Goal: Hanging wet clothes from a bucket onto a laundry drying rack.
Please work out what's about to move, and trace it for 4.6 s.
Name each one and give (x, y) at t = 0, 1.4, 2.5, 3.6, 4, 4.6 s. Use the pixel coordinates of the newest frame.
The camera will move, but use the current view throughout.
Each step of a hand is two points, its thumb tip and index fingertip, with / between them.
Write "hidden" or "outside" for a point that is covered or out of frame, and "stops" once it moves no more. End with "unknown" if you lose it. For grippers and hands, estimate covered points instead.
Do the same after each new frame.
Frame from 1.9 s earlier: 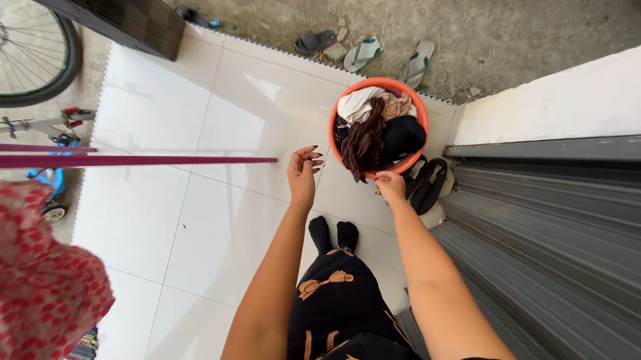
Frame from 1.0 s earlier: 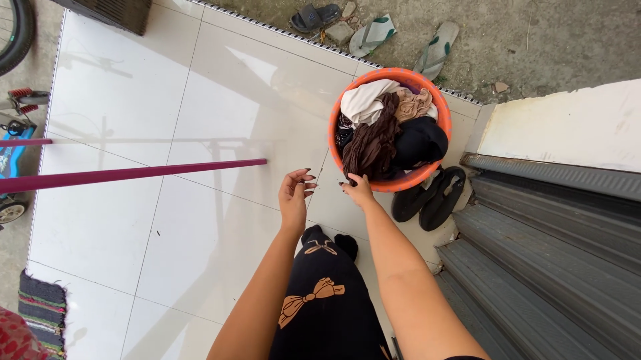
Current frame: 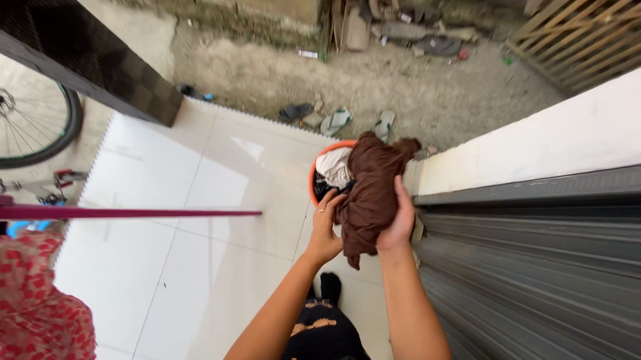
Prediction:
brown shirt: (373, 192) outside outside outside outside outside
left hand: (357, 230)/(341, 194) outside outside unknown
right hand: (400, 181)/(380, 171) (325, 149)/(297, 145) (283, 225)/(271, 236) outside (90, 211)/(119, 205) unknown

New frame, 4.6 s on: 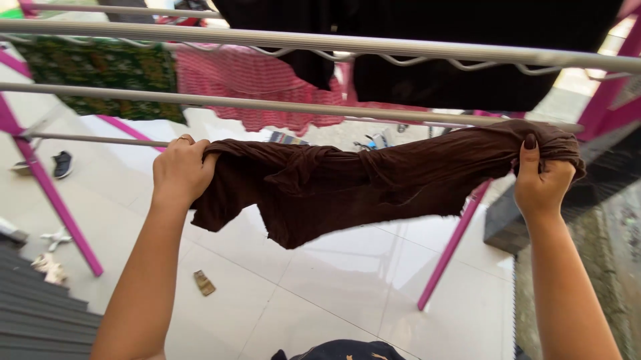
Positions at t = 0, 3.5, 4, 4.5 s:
brown shirt: (356, 187) hidden outside outside

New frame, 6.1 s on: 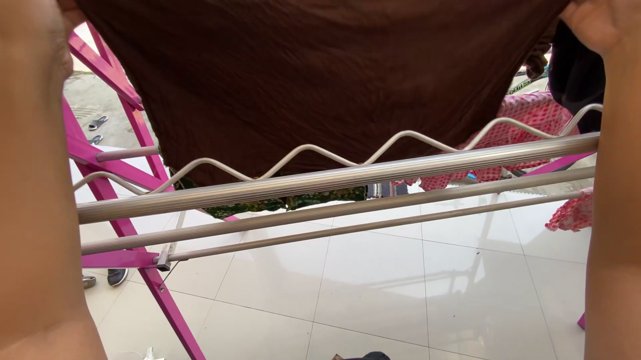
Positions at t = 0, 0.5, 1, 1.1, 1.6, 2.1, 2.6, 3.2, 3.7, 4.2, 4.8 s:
brown shirt: (316, 75) (327, 76) (365, 64) (372, 63) (364, 74) (363, 76) (363, 76) (361, 75) (361, 78) (259, 106) (259, 106)
left hand: outside outside (156, 37)/(137, 36) (172, 47)/(165, 58) (201, 110)/(185, 109) (155, 90)/(151, 75) (250, 195)/(259, 192) (260, 155)/(266, 160) (246, 175)/(241, 178) (206, 231)/(163, 233) (136, 290)/(98, 315)

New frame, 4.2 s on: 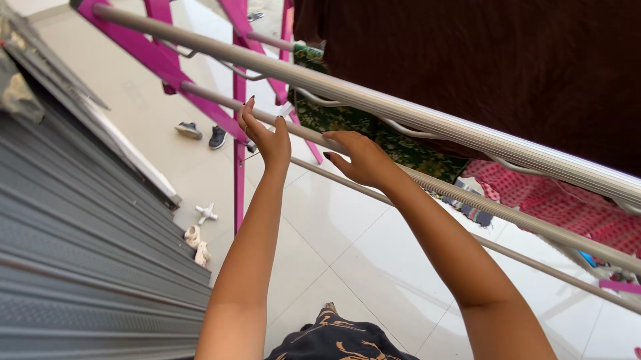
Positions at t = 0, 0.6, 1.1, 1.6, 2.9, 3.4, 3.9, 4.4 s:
pink and silver drying rack: (421, 180) (421, 180) (251, 101) (268, 71) outside stops
left hand: (280, 119)/(253, 98) (215, 132)/(187, 132) (215, 114)/(214, 118) (229, 86)/(227, 86) (255, 103)/(253, 97) (315, 171)/(324, 164) (393, 301)/(408, 304) outside
right hand: (330, 156)/(324, 133) (249, 162)/(249, 154) (246, 128)/(228, 133) (256, 113)/(251, 112) (282, 104)/(287, 99) (327, 214)/(339, 208) outside outside

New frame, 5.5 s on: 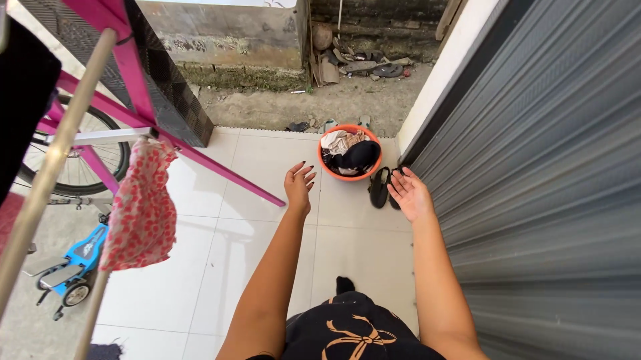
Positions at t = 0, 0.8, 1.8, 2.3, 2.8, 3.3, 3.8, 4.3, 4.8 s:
maroon floral-print top: (333, 165) (333, 165) (329, 155) (329, 149) (328, 133) (330, 120) (343, 95) (349, 58) (336, 1)
left hand: (301, 173)/(303, 164) (310, 118)/(311, 112) (294, 110)/(294, 105) (298, 124)/(297, 120) (332, 127)/(332, 118) (334, 94)/(335, 95) (357, 36)/(356, 41) outside outside
right hand: (407, 176)/(404, 169) (386, 124)/(385, 120) (324, 147)/(322, 138) (328, 133)/(327, 130) (334, 101)/(332, 102) (351, 106)/(351, 97) (347, 102)/(349, 104) (355, 67)/(356, 64) (378, 38)/(375, 31)

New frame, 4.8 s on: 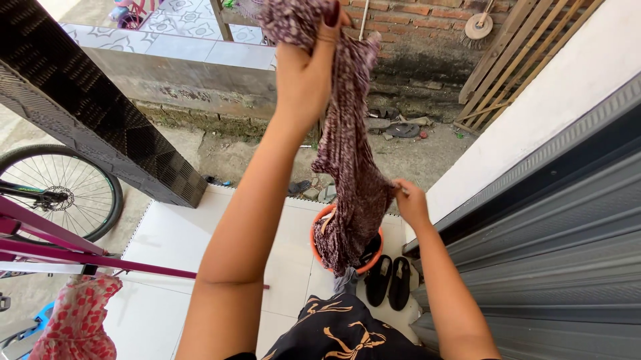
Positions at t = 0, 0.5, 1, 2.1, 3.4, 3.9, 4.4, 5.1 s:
maroon floral-print top: (351, 160) (350, 179) (348, 184) (325, 187) (222, 278) (154, 329) outside outside
left hand: (334, 22)/(349, 29) (379, 16)/(363, 13) (213, 47)/(206, 68) (214, 180)/(206, 163) outside outside unknown
right hand: (396, 192)/(393, 181) (332, 219)/(347, 207) (412, 130)/(411, 130) (402, 60)/(405, 55) (244, 79)/(255, 79) (146, 32)/(156, 15) outside (103, 159)/(110, 145)

